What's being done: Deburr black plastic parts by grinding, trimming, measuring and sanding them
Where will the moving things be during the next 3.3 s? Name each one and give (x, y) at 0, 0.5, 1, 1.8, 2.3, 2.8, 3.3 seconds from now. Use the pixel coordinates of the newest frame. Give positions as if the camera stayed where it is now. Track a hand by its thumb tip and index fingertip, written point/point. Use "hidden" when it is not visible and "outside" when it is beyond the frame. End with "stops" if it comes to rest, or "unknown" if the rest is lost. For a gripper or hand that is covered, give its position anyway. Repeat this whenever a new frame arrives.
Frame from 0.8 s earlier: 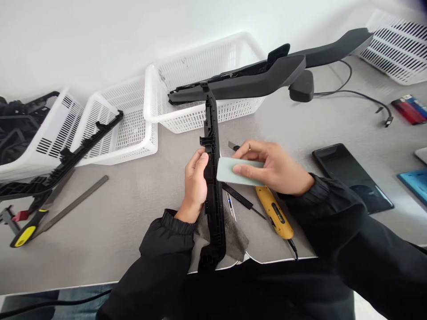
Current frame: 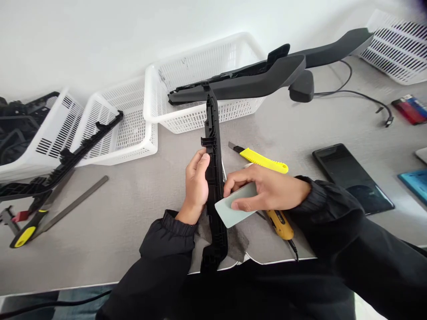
long black ribbed plastic part: (215, 178) (214, 175) (217, 149) (212, 150) (212, 149) stops
green and white sanding block: (238, 204) (235, 189) (239, 169) (238, 174) stops
left hand: (210, 151)/(213, 156) (211, 149)/(213, 163) (213, 154)/(213, 169) (206, 153)/(210, 165) (205, 153)/(209, 160) (208, 153)/(211, 161) (212, 153)/(206, 171)
right hand: (230, 203)/(231, 197) (224, 188)/(226, 179) (226, 163)/(232, 158) (231, 182)/(220, 170) (228, 186)/(220, 171) (230, 184)/(219, 172) (229, 187)/(218, 175)

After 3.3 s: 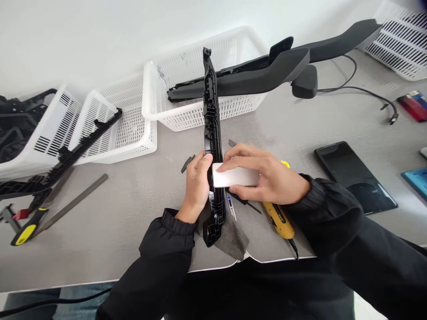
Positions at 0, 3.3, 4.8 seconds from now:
long black ribbed plastic part: (213, 144) hidden (214, 125)
green and white sanding block: (236, 175) (236, 171) (239, 159)
right hand: (230, 186)/(218, 174) (232, 180)/(220, 167) (237, 173)/(225, 157)

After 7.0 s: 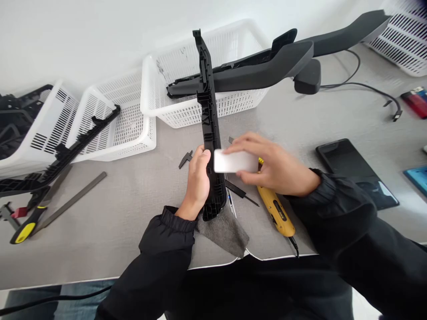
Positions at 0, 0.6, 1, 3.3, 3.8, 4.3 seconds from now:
green and white sanding block: (237, 162) (247, 146) (238, 157) (235, 176) (237, 173) (238, 164)
right hand: (241, 170)/(223, 156) (238, 154)/(225, 129) (227, 170)/(223, 140) (230, 185)/(227, 165) (232, 182)/(228, 163) (230, 178)/(227, 159)

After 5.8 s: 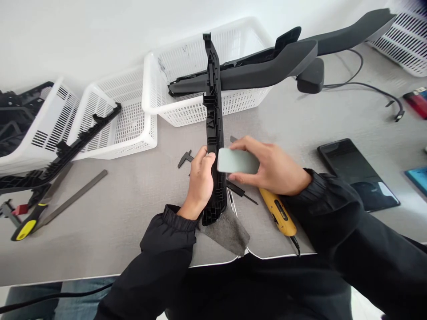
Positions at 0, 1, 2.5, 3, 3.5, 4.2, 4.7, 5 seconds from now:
long black ribbed plastic part: (214, 130) hidden hidden (201, 128) (204, 120) (208, 109) (209, 109) (205, 109)
green and white sanding block: (240, 162) (233, 173) (235, 187) (238, 197) (237, 195) (243, 167) stops
right hand: (229, 172)/(228, 151) (227, 182)/(219, 162) (225, 195)/(236, 195) (233, 205)/(236, 202) (228, 200)/(230, 196) (230, 165)/(237, 164) (230, 168)/(241, 167) (230, 168)/(241, 166)

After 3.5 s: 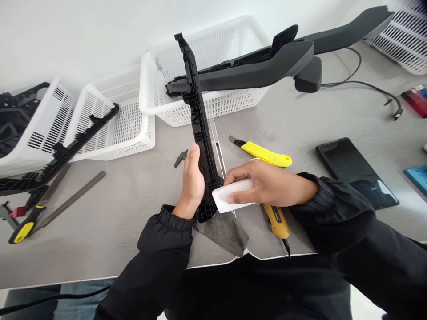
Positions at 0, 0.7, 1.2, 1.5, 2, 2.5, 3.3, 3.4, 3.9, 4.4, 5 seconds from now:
long black ribbed plastic part: (201, 121) (206, 109) (206, 109) (202, 109) (198, 109) (201, 110) (208, 109) stops
green and white sanding block: (235, 196) (241, 168) (240, 172) (239, 169) (239, 178) (240, 185) (239, 167) (235, 173) (239, 166) (239, 162) (238, 167)
right hand: (227, 201)/(229, 196) (228, 166)/(235, 165) (228, 169)/(239, 167) (228, 169)/(239, 166) (230, 180)/(239, 176) (229, 181)/(238, 177) (226, 163)/(232, 161) (225, 165)/(231, 163) (227, 163)/(231, 162) (228, 158)/(235, 157) (227, 162)/(231, 162)

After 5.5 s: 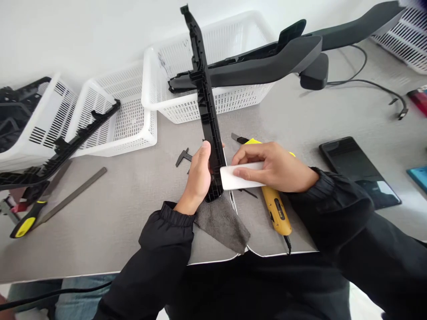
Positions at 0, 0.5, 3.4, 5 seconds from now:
long black ribbed plastic part: (207, 106) (209, 106) hidden (193, 106)
green and white sanding block: (243, 176) (243, 180) (246, 153) (230, 188)
right hand: (232, 172)/(237, 171) (232, 175)/(237, 173) (249, 168)/(228, 158) (217, 189)/(220, 178)

